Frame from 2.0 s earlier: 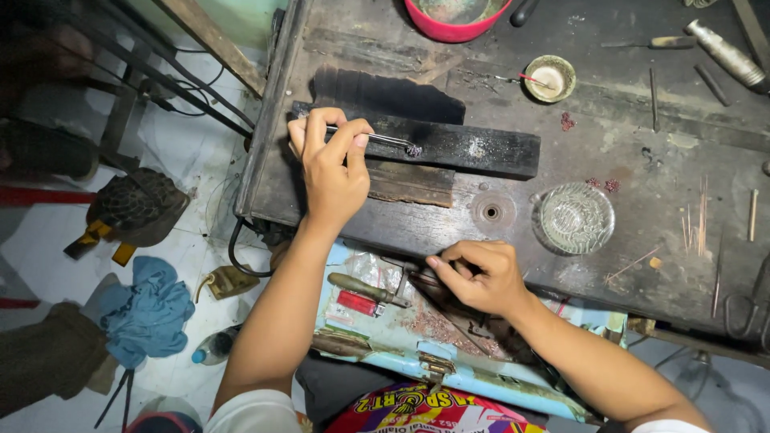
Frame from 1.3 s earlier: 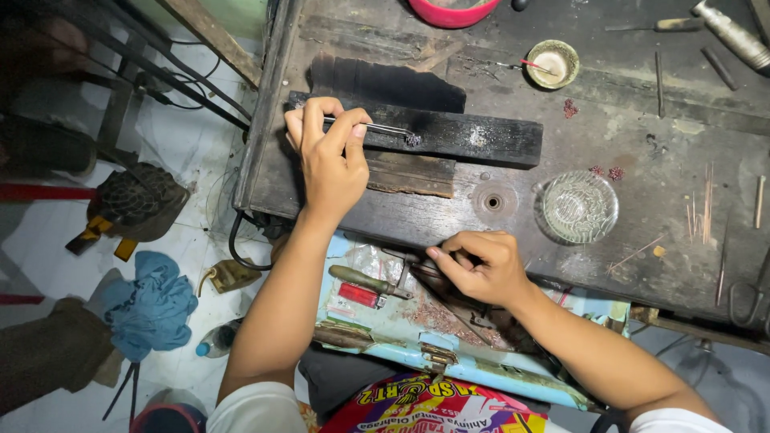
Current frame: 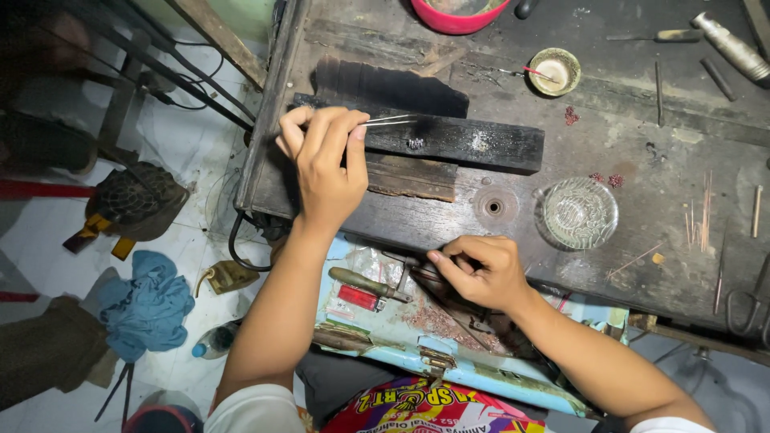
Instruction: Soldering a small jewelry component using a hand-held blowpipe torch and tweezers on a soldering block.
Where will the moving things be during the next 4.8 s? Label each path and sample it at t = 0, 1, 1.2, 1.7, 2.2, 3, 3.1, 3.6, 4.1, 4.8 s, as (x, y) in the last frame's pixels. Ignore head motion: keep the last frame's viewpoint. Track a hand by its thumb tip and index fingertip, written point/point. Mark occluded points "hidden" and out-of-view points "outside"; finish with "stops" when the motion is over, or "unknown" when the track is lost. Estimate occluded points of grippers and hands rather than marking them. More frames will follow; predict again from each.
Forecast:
metal tweezers: (373, 121) (380, 138) (381, 139) (381, 134) stops
left hand: (361, 127)/(369, 122) (375, 139)/(378, 138) (375, 139)/(378, 139) (372, 128)/(379, 134) (358, 135)/(380, 132) (363, 132)/(380, 132) (370, 129)/(380, 131) stops

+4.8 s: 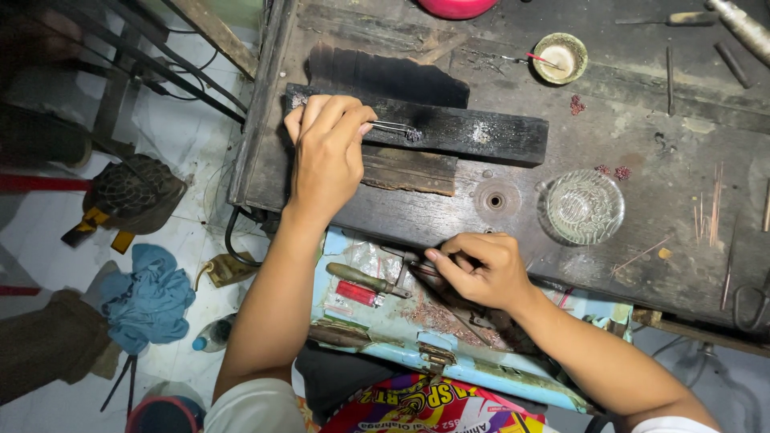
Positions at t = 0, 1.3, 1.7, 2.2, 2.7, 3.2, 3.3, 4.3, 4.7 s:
metal tweezers: (374, 123) (412, 192) (456, 223) (441, 229) (445, 229) (444, 228) (445, 228) (356, 151) (362, 142)
round patterned glass dish: (582, 207) (585, 207) (520, 214) (489, 217) (489, 218) (488, 219) (488, 219) (580, 197) (577, 194)
left hand: (366, 122)/(374, 123) (424, 200)/(431, 194) (459, 232)/(451, 223) (452, 226)/(449, 224) (458, 227)/(455, 223) (457, 226)/(453, 223) (456, 226)/(453, 223) (370, 145)/(364, 148) (373, 136)/(369, 140)
right hand: (432, 253)/(443, 263) (556, 242)/(628, 169) (494, 246)/(559, 175) (468, 246)/(533, 190) (466, 246)/(527, 191) (467, 245)/(526, 191) (466, 245)/(526, 191) (545, 208)/(624, 174) (539, 199)/(614, 175)

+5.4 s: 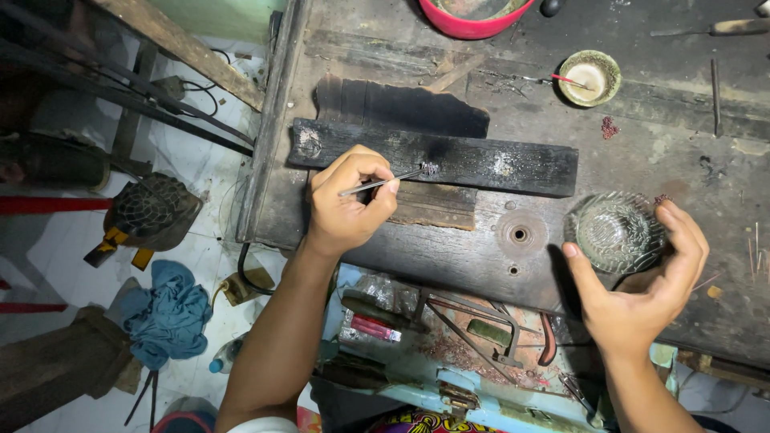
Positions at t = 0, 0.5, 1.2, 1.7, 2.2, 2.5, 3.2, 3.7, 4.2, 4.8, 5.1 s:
metal tweezers: (378, 183) (378, 183) (379, 182) (379, 181) (383, 220) (460, 252) (446, 255) stops
blowpipe torch: hidden hidden hidden hidden hidden hidden hidden hidden (167, 378) (429, 283) (468, 304)
red lighter: (374, 328) (374, 328) (374, 328) (374, 328) (374, 328) (374, 328) (374, 328) (374, 328) (374, 328) (374, 328) (393, 275)
light blue tool drawer: (474, 355) (474, 355) (474, 355) (474, 355) (474, 355) (474, 355) (481, 342) (477, 314) stops
left hand: (391, 178)/(387, 180) (392, 179)/(388, 181) (392, 178)/(388, 182) (391, 178)/(387, 182) (412, 217)/(408, 219) (447, 262)/(436, 265) (184, 155)/(188, 153) (236, 176)/(242, 175) (241, 402)/(265, 353) (367, 348)/(377, 326) (380, 287)/(387, 277)
right hand: (573, 240)/(659, 218) (575, 240)/(660, 217) (576, 239)/(657, 217) (577, 239)/(659, 217) (587, 247)/(673, 236) (436, 405)/(448, 365) (424, 427)/(427, 395) (434, 386)/(448, 358) outside/(317, 392) (408, 372)/(385, 364) (452, 375)/(435, 351)

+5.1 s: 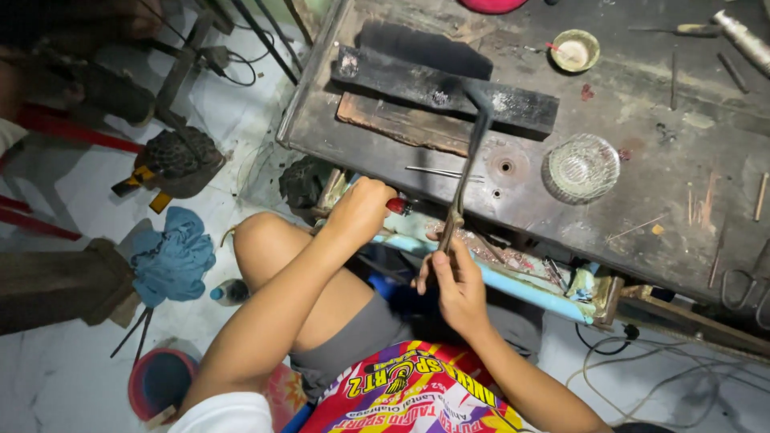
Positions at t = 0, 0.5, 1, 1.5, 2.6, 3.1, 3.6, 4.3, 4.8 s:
metal tweezers: (444, 172) (444, 172) (444, 172) (444, 172) (480, 170) (496, 107) (479, 120) stops
blowpipe torch: (458, 198) (470, 212) (457, 210) (408, 185) (395, 179) stops
red lighter: (397, 206) (412, 178) (439, 176) (371, 206) stops
left hand: (385, 210)/(392, 205) (405, 182)/(420, 185) (434, 154)/(445, 188) (398, 226)/(398, 213) (382, 215)/(382, 204) stops
right hand: (437, 255)/(426, 237) (442, 277)/(469, 238) (426, 278)/(459, 234) (397, 255)/(418, 201) (472, 195)/(500, 163) (504, 118)/(508, 112) (487, 130)/(489, 132) stops

